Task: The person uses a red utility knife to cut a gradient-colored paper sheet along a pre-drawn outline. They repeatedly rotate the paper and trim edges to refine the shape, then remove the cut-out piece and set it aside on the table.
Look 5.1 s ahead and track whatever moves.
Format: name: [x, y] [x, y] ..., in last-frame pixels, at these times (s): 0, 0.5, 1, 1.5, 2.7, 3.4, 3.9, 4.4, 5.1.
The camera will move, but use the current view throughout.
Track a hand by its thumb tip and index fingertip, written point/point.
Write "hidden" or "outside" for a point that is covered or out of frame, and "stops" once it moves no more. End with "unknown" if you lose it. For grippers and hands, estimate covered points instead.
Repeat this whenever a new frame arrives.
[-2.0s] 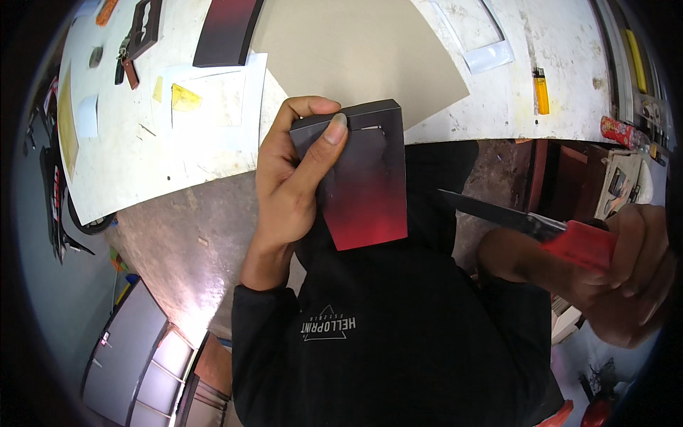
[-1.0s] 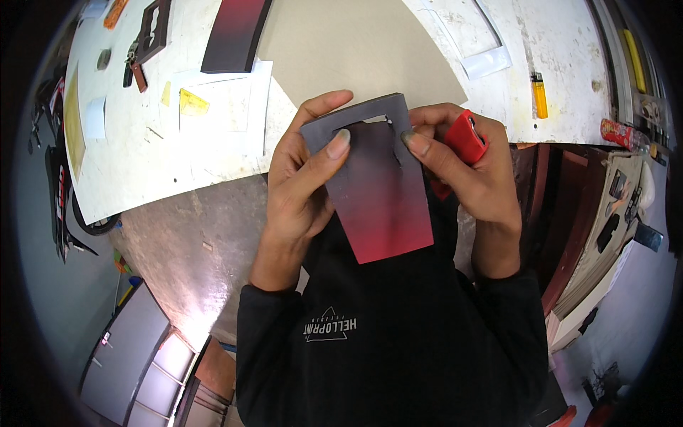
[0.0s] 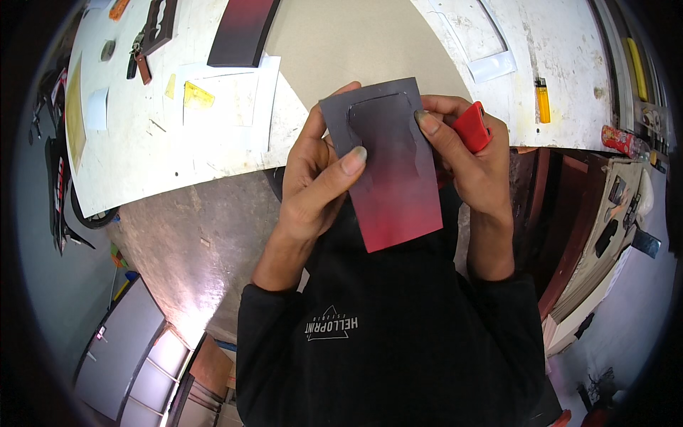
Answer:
foam block covered with red-black gradient paper: [386, 163] [334, 98] [296, 44] [293, 42] [378, 176] [313, 67] [318, 79] [319, 76] [311, 75]
red utility knife: [470, 130] [519, 148] [512, 99] [426, 162] [491, 138] [479, 159] [430, 169] [432, 164] [462, 163]
left hand: [362, 153]/[356, 89] [300, 114]/[290, 72] [290, 49]/[270, 31] [310, 51]/[290, 34] [361, 189]/[360, 193] [350, 99]/[321, 73] [333, 77]/[327, 66] [342, 77]/[332, 68] [314, 63]/[318, 56]
right hand: [423, 120]/[417, 110] [583, 116]/[532, 92] [535, 157]/[521, 116] [424, 195]/[423, 152] [503, 159]/[487, 126] [477, 183]/[476, 145] [428, 199]/[441, 154] [433, 191]/[442, 143] [466, 182]/[464, 161]

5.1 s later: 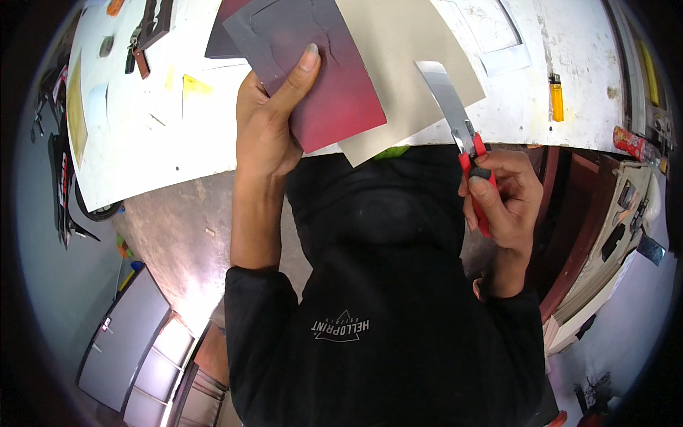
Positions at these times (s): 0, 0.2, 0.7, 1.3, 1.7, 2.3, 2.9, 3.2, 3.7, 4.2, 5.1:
foam block covered with red-black gradient paper: [312, 66] [310, 68] [311, 68] [314, 69] [327, 66] [346, 83] [351, 89] [354, 88] [360, 90] stops
red utility knife: [473, 162] [468, 166] [460, 154] [466, 153] [523, 190] [484, 193] [465, 190] [465, 192] [472, 189] [479, 192] [471, 187]
left hand: [313, 54]/[319, 45] [307, 53]/[318, 44] [324, 60]/[321, 48] [328, 69]/[324, 52] [342, 71]/[333, 52] [370, 94]/[359, 67] [372, 95]/[365, 73] [375, 94]/[366, 74] [384, 99]/[368, 73] [389, 106]/[373, 78] [381, 96]/[366, 72]
right hand: [477, 183]/[475, 160] [477, 178]/[470, 158] [450, 172]/[457, 177] [472, 172]/[474, 155] [527, 283]/[516, 164] [438, 238]/[498, 162] [441, 173]/[454, 137] [442, 170]/[450, 141] [447, 170]/[451, 138] [455, 173]/[464, 139] [441, 163]/[449, 133]

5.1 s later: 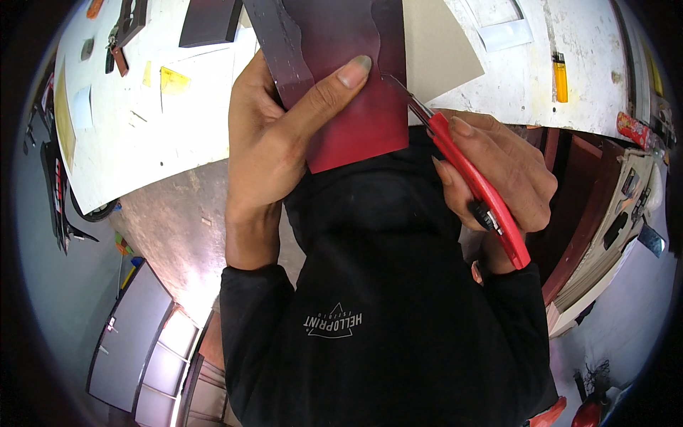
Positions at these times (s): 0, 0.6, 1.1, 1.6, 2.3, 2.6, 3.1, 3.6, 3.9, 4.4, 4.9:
foam block covered with red-black gradient paper: [339, 66] [342, 75] [345, 71] [338, 70] [326, 66] [324, 66] [325, 66] [344, 59] [356, 55] stops
red utility knife: [472, 176] [474, 186] [469, 185] [463, 186] [469, 183] [463, 176] [459, 178] [504, 165] [467, 146] [434, 129] [401, 131]
left hand: [363, 72]/[347, 47] [374, 84]/[351, 52] [375, 81]/[359, 55] [365, 75]/[354, 57] [343, 63]/[334, 50] [346, 61]/[337, 48] [348, 66]/[339, 52] [358, 46]/[334, 34] [363, 51]/[350, 19] [348, 77]/[328, 4] [348, 101]/[289, 25]
right hand: [436, 148]/[445, 114] [446, 159]/[460, 125] [440, 160]/[452, 125] [433, 162]/[446, 129] [434, 161]/[448, 128] [429, 151]/[441, 118] [428, 146]/[441, 116] [478, 152]/[496, 110] [438, 131]/[450, 99] [413, 114]/[412, 85] [388, 120]/[381, 86]

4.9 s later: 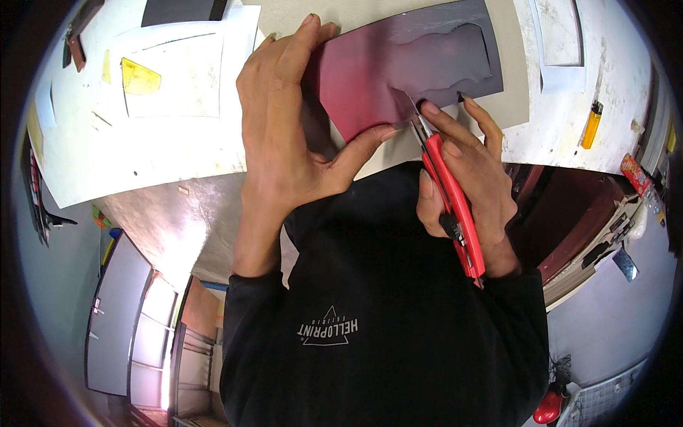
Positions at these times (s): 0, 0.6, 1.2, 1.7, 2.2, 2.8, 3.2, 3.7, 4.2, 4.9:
foam block covered with red-black gradient paper: [403, 66] [402, 71] [402, 75] [402, 77] [404, 79] [406, 80] [408, 81] [413, 83] [416, 86] [418, 80]
red utility knife: [447, 192] [444, 187] [443, 190] [451, 190] [460, 188] [469, 189] [473, 190] [481, 192] [493, 194] [572, 128]
right hand: [427, 164]/[436, 135] [422, 157]/[432, 133] [423, 161]/[424, 139] [424, 159]/[427, 140] [431, 162]/[431, 141] [438, 165]/[440, 143] [440, 169]/[442, 146] [445, 180]/[448, 148] [466, 193]/[455, 148] [559, 100]/[583, 65]

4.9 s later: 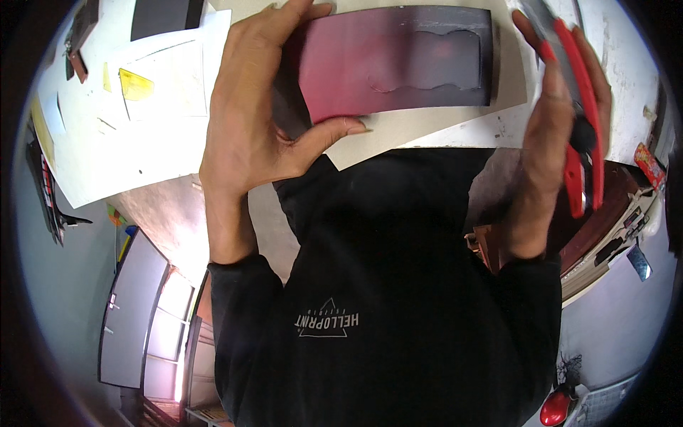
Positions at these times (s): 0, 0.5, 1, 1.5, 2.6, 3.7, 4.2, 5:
foam block covered with red-black gradient paper: [391, 61] [361, 37] [354, 43] [378, 46] [400, 37] stops
red utility knife: [574, 107] [530, 156] [536, 161] [510, 176] [392, 144] [367, 143] [378, 150] [397, 154]
left hand: [367, 127]/outside [327, 100]/[272, 27] [224, 127]/[337, 82] [332, 120]/[302, 89] [346, 53]/[361, 14] [352, 56]/[364, 15] [354, 48]/[365, 12] [351, 49]/[363, 13]
right hand: [556, 74]/[582, 36] [514, 131]/[531, 95] [523, 132]/[538, 96] [478, 156]/[526, 111] [359, 101]/[421, 51] [326, 108]/[406, 47] [348, 105]/[406, 48] [375, 110]/[410, 50]

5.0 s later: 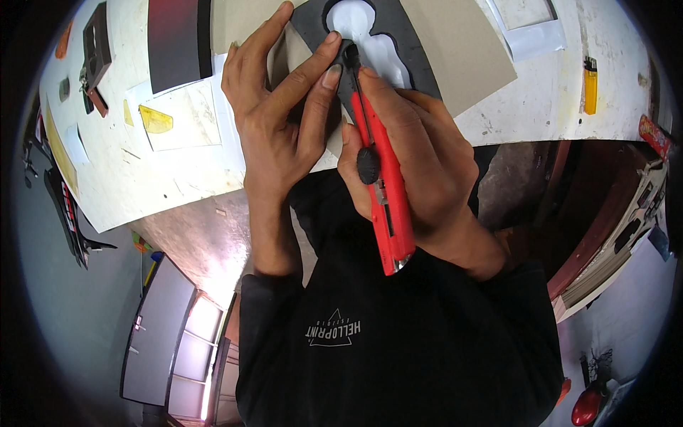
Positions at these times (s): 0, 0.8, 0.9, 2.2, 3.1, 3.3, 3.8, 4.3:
red utility knife: [378, 162] [396, 162] [396, 162] [408, 156] [419, 156] [418, 155] [412, 162] [439, 176]
right hand: [358, 126]/[371, 72] [370, 132]/[384, 73] [371, 131]/[383, 73] [391, 128]/[377, 94] [401, 129]/[387, 100] [401, 129]/[388, 103] [399, 137]/[387, 107] [414, 150]/[430, 106]

